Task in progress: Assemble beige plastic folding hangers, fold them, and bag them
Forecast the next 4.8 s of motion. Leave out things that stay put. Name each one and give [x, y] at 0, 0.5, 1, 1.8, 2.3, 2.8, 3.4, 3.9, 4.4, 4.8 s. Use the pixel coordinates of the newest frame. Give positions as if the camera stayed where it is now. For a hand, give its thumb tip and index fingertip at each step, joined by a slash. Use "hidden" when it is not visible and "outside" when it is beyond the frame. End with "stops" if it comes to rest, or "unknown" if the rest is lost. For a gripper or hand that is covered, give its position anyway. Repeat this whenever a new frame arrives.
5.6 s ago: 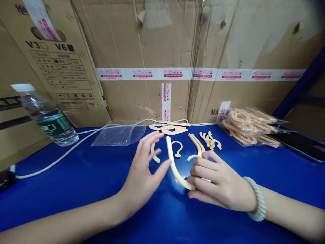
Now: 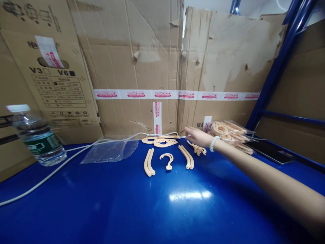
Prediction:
beige folding hanger: [167, 136] [167, 136] [171, 132] [173, 154] [171, 170] [168, 186] [167, 178] [169, 182] [162, 176] [156, 174]
right hand: [186, 136]/[180, 133] [174, 140]/[173, 136] [177, 133]/[178, 131] [192, 152]/[185, 144] [191, 162]/[182, 158] [190, 172]/[178, 169] [190, 164]/[178, 162] [189, 175]/[169, 162] [184, 168]/[178, 167] [184, 160]/[189, 162]

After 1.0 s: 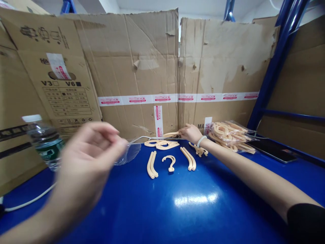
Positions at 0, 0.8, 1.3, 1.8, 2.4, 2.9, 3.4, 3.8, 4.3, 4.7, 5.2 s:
beige folding hanger: [173, 134] [174, 155] [172, 171] [170, 185] [169, 179] [171, 182] [164, 177] [159, 175] [168, 190] [164, 206] [163, 215]
left hand: [128, 139]/[120, 135] [160, 174]/[158, 173] [165, 179]/[160, 174] [169, 182]/[168, 176] [166, 178]/[161, 178] [167, 177]/[168, 177] [157, 167]/[157, 172] [149, 164]/[149, 172] [168, 185]/[161, 200] [173, 187]/[175, 195] [174, 191]/[167, 209]
right hand: [179, 135]/[179, 133] [192, 153]/[185, 146] [191, 163]/[182, 159] [190, 172]/[179, 169] [191, 165]/[179, 163] [190, 175]/[171, 163] [185, 169]/[179, 168] [185, 161]/[190, 163] [181, 180]/[188, 173] [179, 180]/[176, 181] [188, 194]/[176, 194]

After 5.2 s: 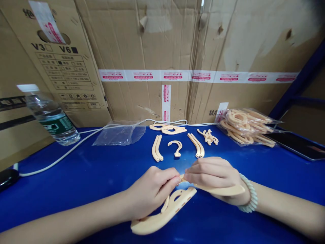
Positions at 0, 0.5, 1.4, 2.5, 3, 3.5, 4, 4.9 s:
beige folding hanger: [170, 203] [170, 201] [164, 179] [172, 172] [169, 170] [161, 170] [161, 170] [163, 168]
beige curved hanger arm: hidden hidden hidden [196, 151] [204, 152] [200, 140] [194, 139] [200, 143]
left hand: [181, 178]/[173, 195] [180, 172]/[174, 188] [174, 157]/[178, 158] [169, 156]/[172, 170] [166, 154]/[168, 167] [166, 152]/[166, 168] [167, 152]/[166, 167] [171, 166]/[172, 164]
right hand: [201, 185]/[185, 183] [192, 180]/[185, 179] [212, 136]/[208, 132] [186, 175]/[185, 182] [192, 168]/[190, 182] [198, 148]/[190, 151] [192, 152]/[190, 155] [196, 151]/[190, 141]

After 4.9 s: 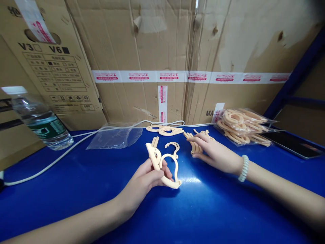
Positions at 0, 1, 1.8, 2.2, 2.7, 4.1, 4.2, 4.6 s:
beige folding hanger: [159, 172] [164, 157] [165, 184] [164, 186] [165, 185] [159, 185] [160, 182] [161, 182]
beige hanger hook: hidden hidden hidden hidden hidden [177, 175] [178, 173] [173, 167]
small beige hanger clip: hidden [188, 147] [187, 178] [187, 179] [187, 178] [204, 140] hidden hidden
left hand: [168, 169]/[168, 167] [165, 160]/[172, 157] [170, 180]/[166, 179] [171, 181]/[163, 184] [171, 180]/[162, 184] [165, 160]/[164, 160] stops
right hand: [193, 153]/[187, 143] [190, 152]/[190, 147] [180, 177]/[184, 190] [178, 185]/[194, 198] [181, 180]/[189, 195] [206, 139]/[194, 137] [194, 164]/[182, 156] [186, 210]/[173, 184]

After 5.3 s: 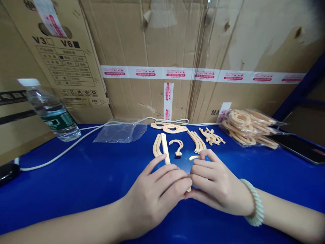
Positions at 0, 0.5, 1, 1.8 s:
beige folding hanger: [168, 161] [162, 162] [155, 161] [148, 138]
beige hanger hook: [196, 159] [196, 163] [195, 164] [191, 153]
left hand: [180, 189]/[191, 185] [182, 188]/[179, 190] [180, 187]/[176, 193] [156, 157]/[160, 160]
right hand: [186, 193]/[193, 189] [185, 198]/[189, 190] [184, 198]/[185, 192] [189, 159]/[184, 155]

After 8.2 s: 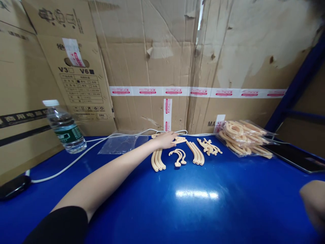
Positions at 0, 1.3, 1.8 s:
beige folding hanger: [175, 140] [181, 162] [179, 174]
left hand: [177, 145]/[179, 138] [171, 168]/[180, 152] [169, 181]/[175, 162]

